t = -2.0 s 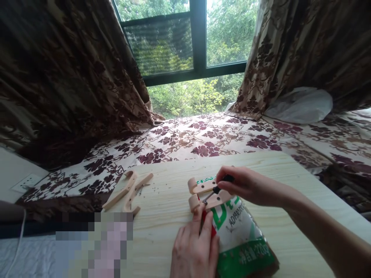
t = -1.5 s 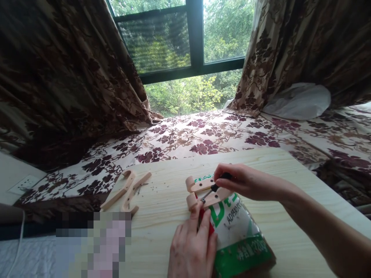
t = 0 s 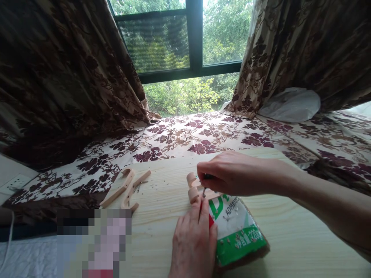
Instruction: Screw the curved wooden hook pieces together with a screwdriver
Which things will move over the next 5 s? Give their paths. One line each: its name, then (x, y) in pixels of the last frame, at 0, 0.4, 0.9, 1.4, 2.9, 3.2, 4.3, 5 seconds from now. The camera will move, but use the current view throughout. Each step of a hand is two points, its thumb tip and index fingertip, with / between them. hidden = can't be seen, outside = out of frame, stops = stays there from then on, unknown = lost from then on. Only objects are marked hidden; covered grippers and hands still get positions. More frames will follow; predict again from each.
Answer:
right hand: (209, 180)/(214, 183) (208, 181)/(215, 184) (207, 178)/(215, 182) (208, 178)/(215, 183) (203, 178)/(205, 180) (202, 177)/(205, 181) (200, 179)/(202, 178) (198, 181)/(200, 182)

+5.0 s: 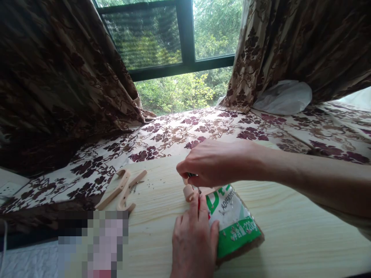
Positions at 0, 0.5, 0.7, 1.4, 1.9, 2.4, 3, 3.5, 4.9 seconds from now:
black-handled screwdriver: (193, 178) (195, 177) (195, 176) (196, 176) (194, 177) (194, 177) (194, 175) (195, 174) (195, 167)
left hand: (205, 219)/(203, 195) (205, 218)/(203, 196) (205, 219)/(203, 196) (205, 218)/(203, 196) (205, 218)/(203, 196) (205, 218)/(203, 196) (206, 219)/(203, 196) (206, 219)/(203, 196) (184, 192)/(186, 181)
right hand: (191, 179)/(193, 180) (194, 179)/(193, 180) (194, 177)/(196, 180) (197, 179)/(195, 177) (194, 178)/(196, 176) (193, 176)/(194, 174) (193, 176)/(194, 177) (192, 176)/(194, 175) (191, 170)/(193, 170)

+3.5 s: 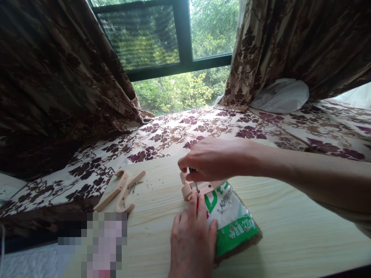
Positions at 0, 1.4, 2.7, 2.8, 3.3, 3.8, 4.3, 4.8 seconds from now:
black-handled screwdriver: (193, 173) (193, 166) (191, 166) (193, 164) (192, 163) (193, 162) stops
left hand: (205, 217)/(202, 195) (183, 191)/(185, 180) (198, 187)/(190, 176) (197, 187)/(189, 177) (189, 186)/(185, 176) (186, 184)/(186, 176) stops
right hand: (190, 175)/(192, 174) (189, 169)/(191, 169) (189, 171)/(197, 172) (188, 168)/(198, 169) (188, 170)/(199, 170) (188, 167)/(200, 167) (187, 163)/(197, 164) (186, 164)/(198, 164)

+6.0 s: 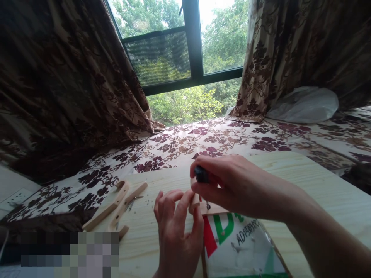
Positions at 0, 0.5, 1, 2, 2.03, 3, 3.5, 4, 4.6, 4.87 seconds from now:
black-handled screwdriver: (202, 178) (202, 178) (201, 179) (198, 180) (198, 178) (200, 177) (200, 176) (200, 176) (208, 174) (211, 173)
curved wooden hook assembly: (210, 205) (209, 205) (209, 206) (209, 207) (209, 207) (210, 205) (210, 204) (210, 205) (213, 199) (213, 198)
right hand: (197, 188)/(207, 187) (198, 185)/(210, 187) (196, 185)/(208, 188) (194, 189)/(212, 191) (193, 187)/(212, 189) (197, 186)/(210, 188) (196, 184)/(211, 185) (196, 185)/(196, 185) (203, 179)/(208, 179) (207, 182)/(210, 180)

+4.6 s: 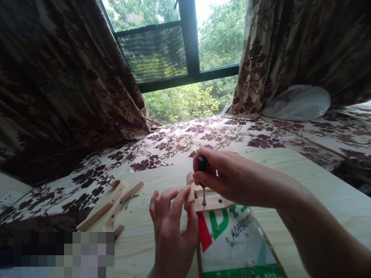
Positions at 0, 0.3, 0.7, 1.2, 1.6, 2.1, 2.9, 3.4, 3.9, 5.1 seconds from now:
right hand: (198, 176)/(202, 176) (201, 179)/(204, 177) (194, 181)/(201, 178) (192, 181)/(197, 177) (191, 181)/(200, 181) (190, 177)/(197, 172) (193, 177)/(191, 172) (196, 187)/(188, 181) (192, 188)/(195, 189) (192, 176)/(198, 178)

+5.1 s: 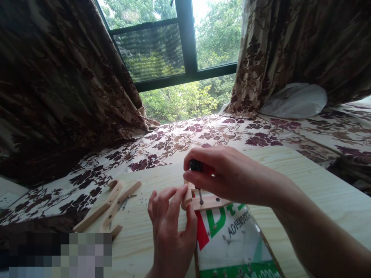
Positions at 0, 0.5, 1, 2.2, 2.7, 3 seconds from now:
right hand: (187, 176)/(194, 177) (188, 181)/(194, 181) (189, 182)/(200, 185) (191, 178)/(198, 176) (190, 179)/(195, 176) (191, 173)/(197, 172)

